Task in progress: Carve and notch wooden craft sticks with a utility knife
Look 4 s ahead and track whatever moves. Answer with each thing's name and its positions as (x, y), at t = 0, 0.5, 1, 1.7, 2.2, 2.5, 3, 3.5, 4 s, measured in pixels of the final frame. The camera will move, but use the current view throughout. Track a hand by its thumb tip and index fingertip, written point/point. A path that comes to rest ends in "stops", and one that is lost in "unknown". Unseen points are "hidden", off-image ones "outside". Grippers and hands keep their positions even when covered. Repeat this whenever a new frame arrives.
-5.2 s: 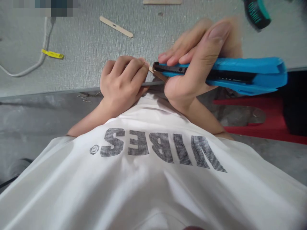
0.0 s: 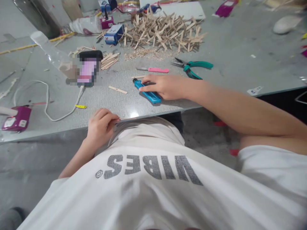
notched wooden craft stick: (123, 119) (129, 94) (135, 57) (131, 69) (132, 75) (131, 76) (130, 77) (131, 85) (131, 72)
green-handled pliers: (191, 67) (191, 65) (172, 53) (149, 74) (150, 77) (149, 78) (150, 79) (152, 84) (152, 72)
left hand: (114, 117)/(118, 120) (130, 100)/(120, 103) (127, 56)/(114, 65) (129, 70)/(113, 73) (128, 74)/(118, 79) (126, 74)/(118, 81) (131, 78)/(123, 79) (131, 91)/(129, 93) (129, 80)/(128, 82)
right hand: (147, 98)/(140, 93) (178, 71)/(194, 68) (158, 66)/(169, 55) (141, 84)/(143, 78) (141, 87)/(144, 81) (140, 88)/(147, 85) (138, 87)/(153, 84) (143, 93)/(144, 85) (145, 84)/(148, 74)

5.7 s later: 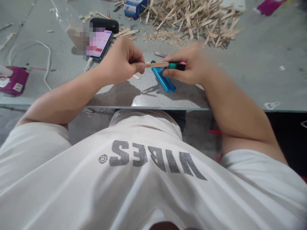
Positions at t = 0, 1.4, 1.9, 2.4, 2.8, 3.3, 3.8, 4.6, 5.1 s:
notched wooden craft stick: (152, 65) (154, 40) (151, 45) (146, 40) (144, 52) (151, 47) (149, 48) (150, 58) (151, 55)
green-handled pliers: (173, 66) (178, 52) (171, 53) (166, 58) (166, 64) (171, 60) (172, 59) (170, 63) (173, 62)
left hand: (137, 70)/(144, 76) (162, 45)/(149, 62) (164, 51)/(150, 63) (160, 49)/(154, 61) (143, 28)/(137, 39) (151, 32)/(137, 49) (143, 30)/(131, 46) (146, 46)/(137, 55) (142, 44)/(139, 55)
right hand: (161, 76)/(161, 73) (165, 58)/(163, 53) (158, 61)/(160, 54) (157, 62)/(156, 61) (153, 68)/(158, 69) (158, 64)/(159, 64) (159, 64)/(160, 62) (158, 71)/(156, 66) (160, 68)/(158, 69)

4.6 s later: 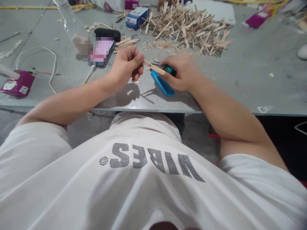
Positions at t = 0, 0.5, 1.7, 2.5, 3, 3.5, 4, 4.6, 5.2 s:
notched wooden craft stick: (150, 65) (151, 63) (152, 67) (154, 53) (144, 41) (140, 40) (145, 38) (142, 38) (143, 39)
green-handled pliers: (168, 70) hidden (177, 73) hidden (178, 56) (184, 61) (204, 60) stops
plain wooden craft stick: hidden hidden hidden hidden hidden (158, 70) (157, 60) (156, 43) (155, 51)
left hand: (146, 54)/(138, 62) (142, 53)/(140, 62) (155, 60)/(153, 66) (153, 56)/(147, 66) (147, 51)/(141, 56) (146, 43)/(138, 48) (143, 51)/(142, 47) (137, 51)/(138, 53) (141, 54)/(136, 58)
right hand: (158, 77)/(155, 72) (159, 74)/(157, 74) (160, 76)/(164, 75) (161, 70)/(160, 63) (162, 63)/(164, 57) (169, 73)/(180, 65) (159, 70)/(159, 72) (160, 42)/(158, 47) (148, 47)/(150, 61)

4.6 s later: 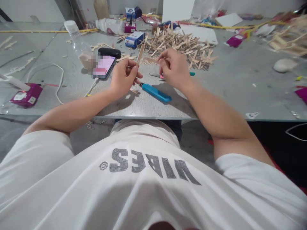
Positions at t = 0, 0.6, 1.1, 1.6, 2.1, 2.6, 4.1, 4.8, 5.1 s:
notched wooden craft stick: (140, 57) (141, 57) (139, 65) (143, 65) (148, 64) (147, 72) (140, 60) (139, 57) (141, 59)
plain wooden craft stick: (152, 60) (152, 67) (146, 71) (146, 79) (140, 81) (143, 83) (148, 82) stops
left hand: (136, 66)/(137, 68) (140, 68)/(136, 72) (140, 75)/(135, 76) unknown
right hand: (156, 59)/(154, 63) (146, 64)/(147, 75) (142, 68)/(147, 79) (142, 74)/(149, 83) (149, 67)/(153, 60) (145, 78)/(143, 80) (151, 90)/(156, 87) (150, 87)/(154, 86) (159, 76)/(161, 75)

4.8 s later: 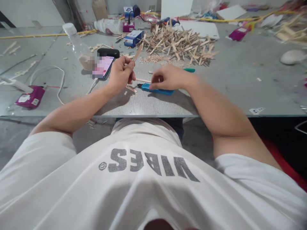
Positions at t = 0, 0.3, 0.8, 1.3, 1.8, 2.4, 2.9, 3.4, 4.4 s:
notched wooden craft stick: (137, 56) (138, 58) (140, 59) (140, 59) (140, 60) (141, 59) (138, 55) (140, 63) (144, 61)
green-handled pliers: (188, 70) (188, 70) (188, 70) (176, 80) (190, 77) (198, 77) stops
pink-handled knife: (157, 75) (157, 75) (157, 75) (157, 75) (157, 75) (163, 76) (157, 60) (153, 66) (153, 69)
left hand: (136, 62)/(131, 67) (137, 65)/(133, 69) (141, 66)/(134, 70) (143, 65)/(134, 70) (143, 66)/(134, 69) (137, 68)/(136, 70) (137, 65)/(136, 70) (140, 70)/(137, 73) (142, 71)/(139, 75)
right hand: (150, 86)/(153, 84) (158, 74)/(160, 73) (151, 76)/(153, 73) (168, 81)/(171, 76) (179, 75)/(184, 69) (164, 77)/(165, 76) (149, 63)/(161, 62) (145, 64)/(154, 71) (143, 65)/(155, 77)

